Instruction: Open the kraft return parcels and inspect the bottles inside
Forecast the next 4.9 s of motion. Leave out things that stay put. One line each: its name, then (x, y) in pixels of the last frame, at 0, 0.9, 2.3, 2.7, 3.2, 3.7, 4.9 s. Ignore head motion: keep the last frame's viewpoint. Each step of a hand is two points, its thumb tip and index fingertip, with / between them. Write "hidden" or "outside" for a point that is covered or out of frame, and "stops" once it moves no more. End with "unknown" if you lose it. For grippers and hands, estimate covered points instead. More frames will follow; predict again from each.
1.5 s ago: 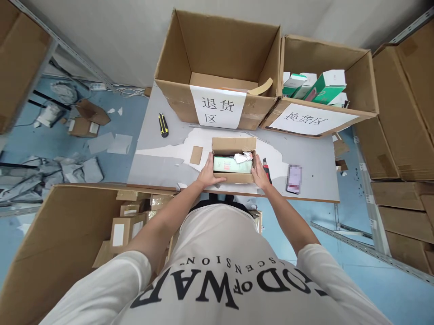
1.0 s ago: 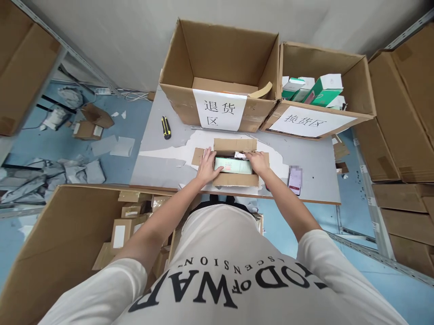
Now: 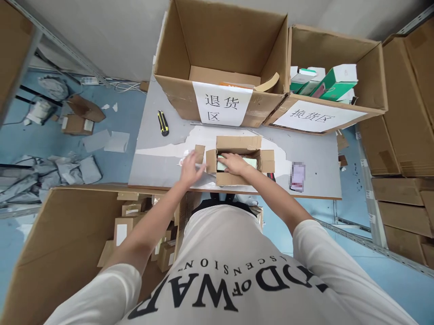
kraft cardboard parcel: (238, 162) (235, 154) (247, 155) stops
green and white product box: (239, 164) (240, 143) (245, 175) (244, 177) (246, 176) (248, 176) (244, 177)
left hand: (206, 164)/(200, 153) (223, 174)/(226, 164) (246, 185)/(242, 164) stops
right hand: (226, 170)/(218, 160) (243, 155)/(244, 137) (247, 180)/(246, 169) (249, 183)/(241, 166) (252, 176)/(245, 166) (260, 162)/(253, 155) (245, 176)/(242, 177)

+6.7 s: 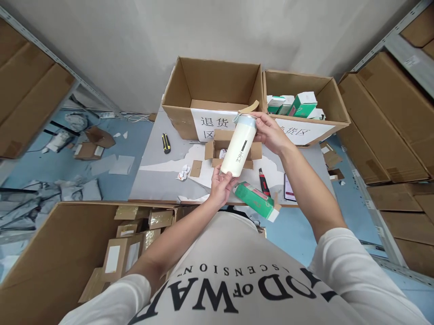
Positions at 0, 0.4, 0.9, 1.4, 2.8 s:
cream bottle with pale blue lid: (239, 145) (238, 145) (239, 145) (244, 149) (242, 156)
left hand: (229, 172)/(226, 163) (229, 170)/(227, 162) (226, 169)/(229, 164) (222, 166)/(243, 171) (223, 177)/(232, 173)
right hand: (258, 121)/(244, 116) (253, 119)/(242, 115) (258, 118)/(246, 114) (266, 125)/(259, 119) (254, 130)/(251, 125)

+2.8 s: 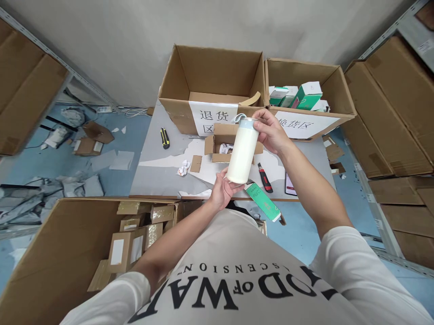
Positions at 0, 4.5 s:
green and white product box: (264, 201) (233, 184)
cream bottle with pale blue lid: (243, 151) (235, 187)
left hand: (224, 172)/(233, 168) (240, 198)/(236, 178)
right hand: (256, 123)/(253, 118) (236, 196)/(234, 183)

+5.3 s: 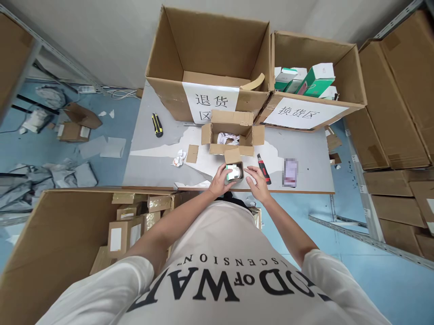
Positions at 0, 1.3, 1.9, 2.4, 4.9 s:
kraft cardboard parcel: (232, 135) (232, 135) (232, 135) (232, 135) (228, 156)
green and white product box: (234, 172) (238, 170) (239, 171) outside hidden
left hand: (235, 182)/(232, 171) (239, 182)/(233, 163) (233, 186)/(228, 163) (218, 185)/(213, 170) unknown
right hand: (247, 176)/(244, 169) (240, 182)/(233, 171) (242, 179)/(236, 170) outside (242, 169)/(244, 159)

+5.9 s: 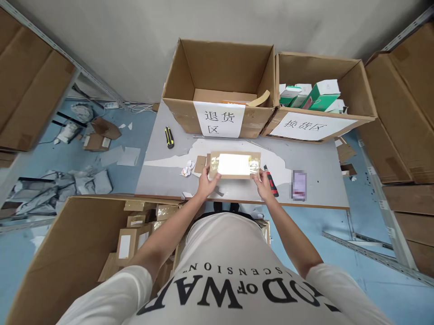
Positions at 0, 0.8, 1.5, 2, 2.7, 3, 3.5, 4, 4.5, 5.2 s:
red and black utility knife: (271, 182) (271, 182) (269, 177) (255, 172) (231, 162) (236, 164) (273, 168) (281, 171) (277, 177) (276, 183)
left hand: (219, 175)/(211, 166) (225, 174)/(214, 169) (224, 169)/(214, 166) (225, 169)/(214, 166) (224, 169)/(215, 166) (224, 169)/(215, 166) (224, 168)/(216, 167) (225, 168)/(217, 167) (225, 168)/(217, 166) (210, 169)/(208, 165)

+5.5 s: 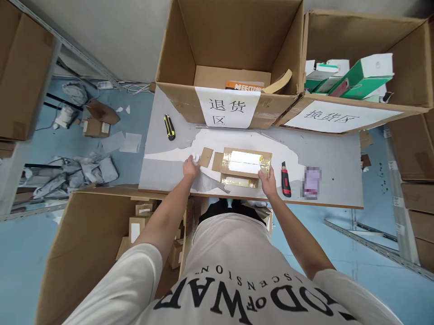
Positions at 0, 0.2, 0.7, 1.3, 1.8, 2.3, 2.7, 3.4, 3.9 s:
kraft cardboard parcel: (245, 165) (246, 164) (249, 167) (255, 172) (350, 294) (288, 258) hidden hidden hidden
small crumpled white paper: (193, 160) (195, 159) (209, 158) (224, 169) (317, 246) hidden hidden hidden hidden
crumpled white and pink paper: hidden hidden hidden (254, 202) (254, 202) (254, 202) (251, 199) (283, 245) hidden
small cardboard scrap: (205, 157) (205, 157) (207, 153) (226, 158) hidden hidden hidden hidden hidden
left hand: (199, 166)/(192, 157) (198, 162)/(192, 156) (211, 164)/(203, 153) (227, 180)/(228, 167) (314, 255)/(315, 240) (295, 238)/(289, 228) (242, 197)/(238, 181) (282, 232)/(284, 215) (228, 205)/(210, 179)

